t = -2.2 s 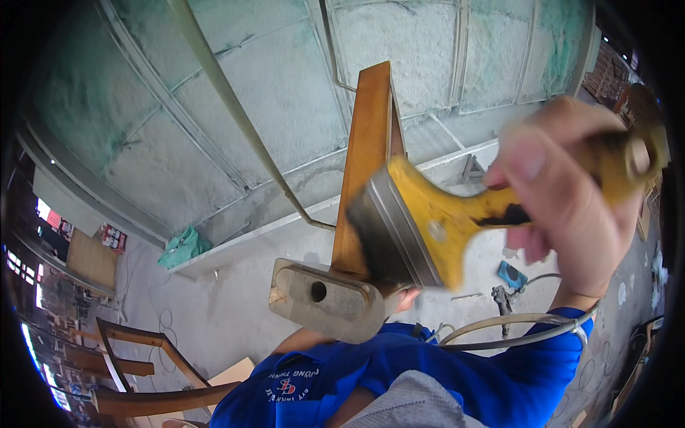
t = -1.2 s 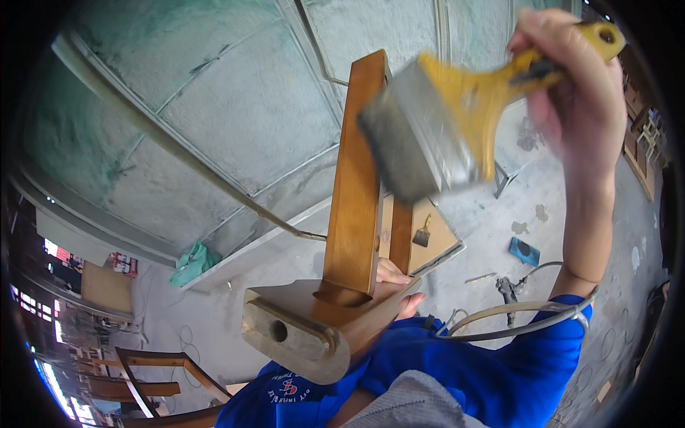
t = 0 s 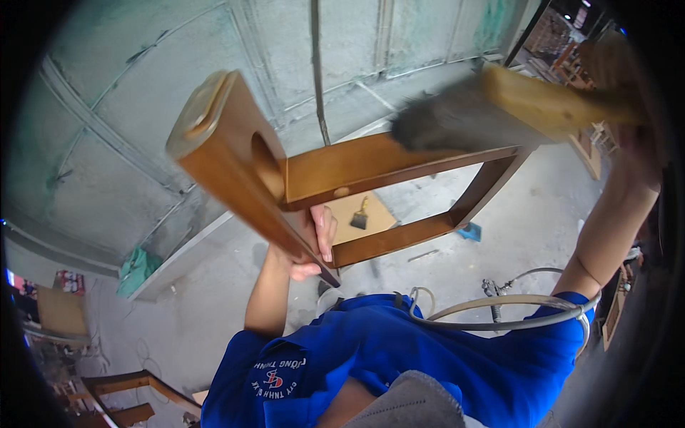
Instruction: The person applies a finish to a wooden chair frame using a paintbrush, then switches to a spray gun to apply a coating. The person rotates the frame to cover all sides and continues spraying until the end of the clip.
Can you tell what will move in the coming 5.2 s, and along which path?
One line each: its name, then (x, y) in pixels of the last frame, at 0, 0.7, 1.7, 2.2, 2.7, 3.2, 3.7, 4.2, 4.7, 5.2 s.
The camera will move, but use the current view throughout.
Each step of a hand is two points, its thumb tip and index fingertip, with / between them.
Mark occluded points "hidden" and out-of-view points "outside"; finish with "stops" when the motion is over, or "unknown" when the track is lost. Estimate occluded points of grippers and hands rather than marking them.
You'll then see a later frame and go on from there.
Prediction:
brown wooden chair frame: (342, 177) (383, 160) (387, 149) (389, 148) (392, 144) (399, 142) (401, 140) (402, 137) (405, 137) (396, 134)
wide yellow-handled paintbrush: (514, 109) (458, 94) (465, 114) (468, 134) (486, 113) (504, 148) (533, 131) (515, 146) (460, 107) (517, 117)
left hand: (316, 277)/(317, 222) (320, 211)/(334, 169) (319, 181)/(338, 148) (320, 176)/(341, 145) (321, 168)/(341, 139) (322, 159)/(344, 133) (327, 156)/(350, 129) (336, 157)/(356, 131) (351, 168)/(366, 137) (339, 166)/(353, 135)

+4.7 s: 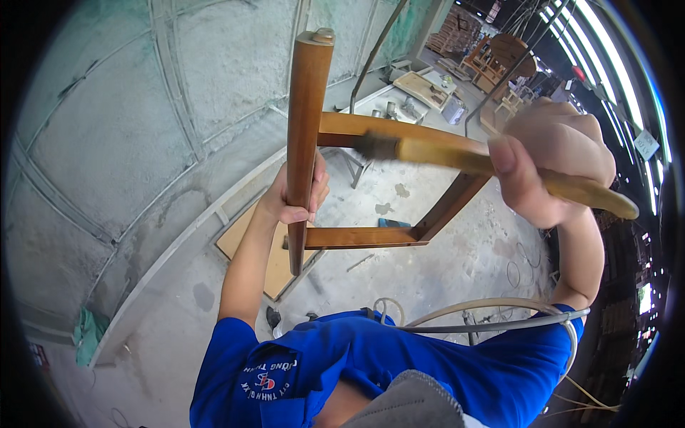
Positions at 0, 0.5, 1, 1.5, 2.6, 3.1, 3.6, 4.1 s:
brown wooden chair frame: (364, 171) (343, 168) (340, 168) (332, 151) (345, 93) (312, 133) (315, 192) (324, 267)
wide yellow-handled paintbrush: (476, 163) (499, 152) (507, 139) (535, 114) (454, 25) (436, 24) (424, 64) (379, 151)
left hand: (306, 219)/(314, 174) (291, 219)/(298, 174) (291, 217)/(293, 171) (325, 229)/(309, 202) (374, 149)/(364, 147) (368, 169)/(358, 155) (383, 228)/(372, 212) (392, 323)/(360, 307)
right hand: (484, 136)/(513, 162) (514, 126)/(544, 151) (520, 116)/(545, 139) (557, 96)/(551, 108) (482, 3)/(472, 8) (463, 4)/(452, 3) (482, 33)/(466, 34) (404, 136)/(399, 139)

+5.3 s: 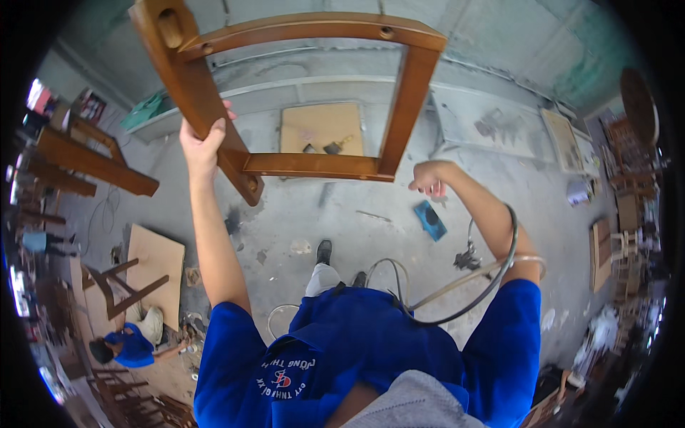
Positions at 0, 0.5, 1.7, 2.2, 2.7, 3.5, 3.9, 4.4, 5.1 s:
brown wooden chair frame: (300, 102) (265, 81) (361, 69) (361, 69) (361, 69) (352, 23) outside outside outside
metal spray gun with hoses: (468, 259) (502, 238) (484, 196) (393, 236) (511, 249) hidden hidden hidden hidden
left hand: (222, 122)/(215, 103) (214, 105)/(204, 90) (490, 375)/(502, 366) (449, 364)/(463, 355) (263, 224)/(285, 193) (326, 58)/(299, 30) outside outside outside
right hand: (412, 190)/(424, 191) (529, 177)/(552, 185) (499, 231)/(525, 210) (395, 253)/(402, 239) (502, 257)/(510, 244) unknown

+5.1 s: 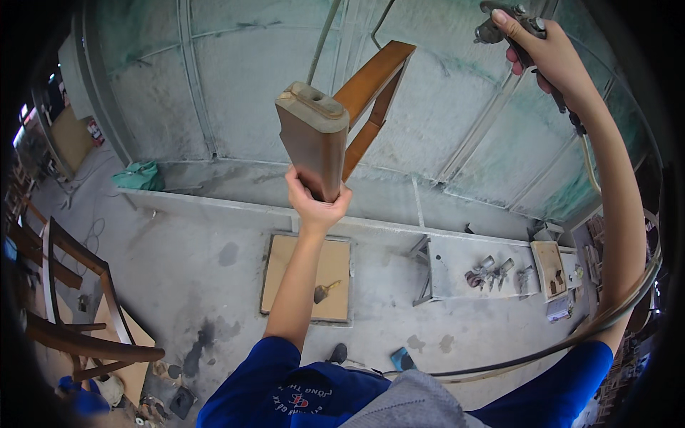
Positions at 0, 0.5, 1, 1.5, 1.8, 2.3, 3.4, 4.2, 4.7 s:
brown wooden chair frame: (345, 118) (344, 135) (346, 179) (337, 278) (346, 275) (380, 300) outside outside outside
metal spray gun with hoses: (516, 34) (556, 63) (587, 208) (486, 334) (452, 354) (392, 424) hidden outside outside
left hand: (340, 185)/(305, 165) (339, 203)/(303, 187) (333, 243)/(299, 219) (323, 323)/(318, 301) (326, 320)/(317, 297) (302, 329)/(297, 317) outside outside outside
right hand: (505, 16)/(515, 45) (548, 45)/(545, 49) (612, 209)/(582, 210) (495, 341)/(491, 327) (452, 364)/(458, 342) outside/(401, 418) unknown

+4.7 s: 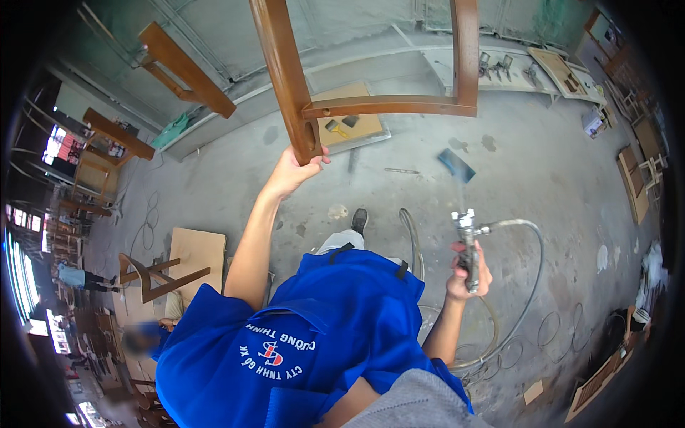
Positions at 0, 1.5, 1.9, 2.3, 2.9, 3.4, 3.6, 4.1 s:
brown wooden chair frame: (364, 59) (379, 30) (373, 33) (368, 32) (369, 23) (376, 26) (373, 20) (383, 19)
metal spray gun with hoses: (468, 246) (487, 55) (399, 76) (513, 52) outside outside outside (462, 33)
left hand: (322, 160)/(323, 151) (355, 109)/(342, 96) (353, 132)/(343, 115) (354, 130)/(342, 115) (361, 112)/(342, 101) (358, 105)/(338, 94) (351, 97)/(333, 84) (339, 75)/(333, 69)
right hand: (455, 267)/(475, 238) (484, 54)/(505, 53) (403, 117)/(442, 76) (504, 63)/(527, 67) (426, 5)/outside (428, 21)/outside (445, 22)/outside (451, 59)/(459, 24)

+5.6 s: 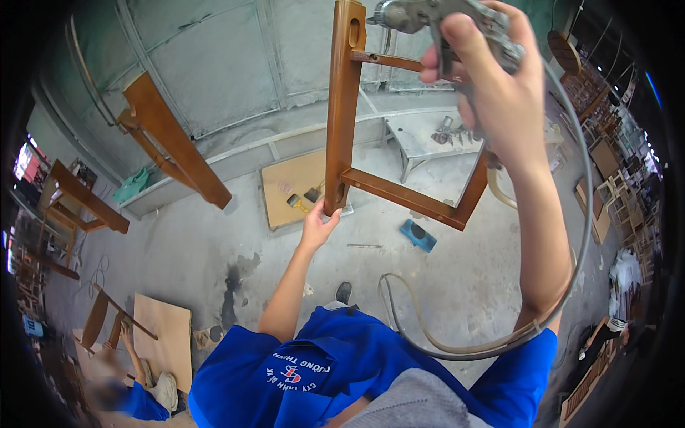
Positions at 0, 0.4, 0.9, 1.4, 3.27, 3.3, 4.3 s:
brown wooden chair frame: (396, 134) (400, 124) (415, 112) (407, 83) stops
metal spray gun with hoses: (444, 27) (446, 38) (382, 29) (384, 206) (442, 203) (447, 199) (465, 198)
left hand: (340, 211)/(335, 195) (343, 189)/(338, 176) (347, 174)/(341, 156) (297, 43)/(290, 28) unknown
right hand: (465, 24)/(477, 14) (442, 28)/(459, 35) (366, 45)/(375, 16) (383, 220)/(396, 202) (461, 194)/(446, 197) (465, 188)/(449, 191) (479, 191)/(468, 194)

